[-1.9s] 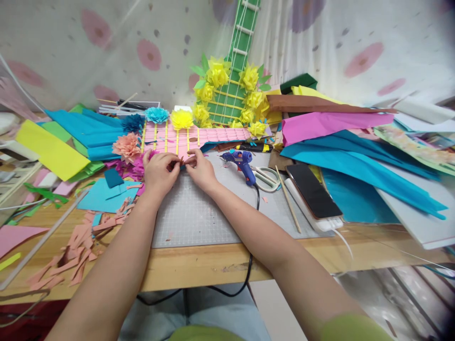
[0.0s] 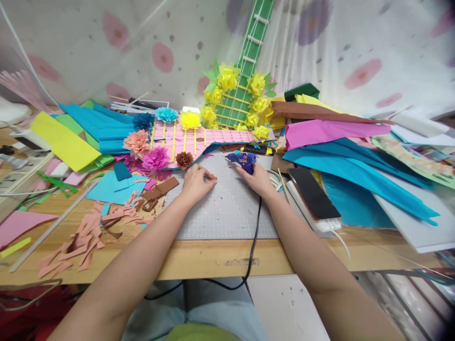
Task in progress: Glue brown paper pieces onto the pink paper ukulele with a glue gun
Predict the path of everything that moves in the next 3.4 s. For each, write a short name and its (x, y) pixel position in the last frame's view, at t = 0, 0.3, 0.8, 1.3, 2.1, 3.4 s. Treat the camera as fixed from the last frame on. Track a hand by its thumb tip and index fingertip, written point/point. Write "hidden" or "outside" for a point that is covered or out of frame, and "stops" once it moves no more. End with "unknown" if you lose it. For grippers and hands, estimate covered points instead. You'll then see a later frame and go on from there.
blue glue gun: (245, 161) (245, 161) (245, 160) (250, 158) (238, 170) (237, 171)
left hand: (214, 181)/(211, 180) (211, 181)/(211, 180) (211, 180)/(210, 179) (209, 177)/(205, 167) (207, 174)/(205, 175) (206, 173)/(205, 176)
right hand: (237, 169)/(244, 168) (238, 169)/(244, 169) (238, 169)/(244, 169) (240, 168)/(243, 163) (230, 177)/(233, 177) (229, 179)/(230, 176)

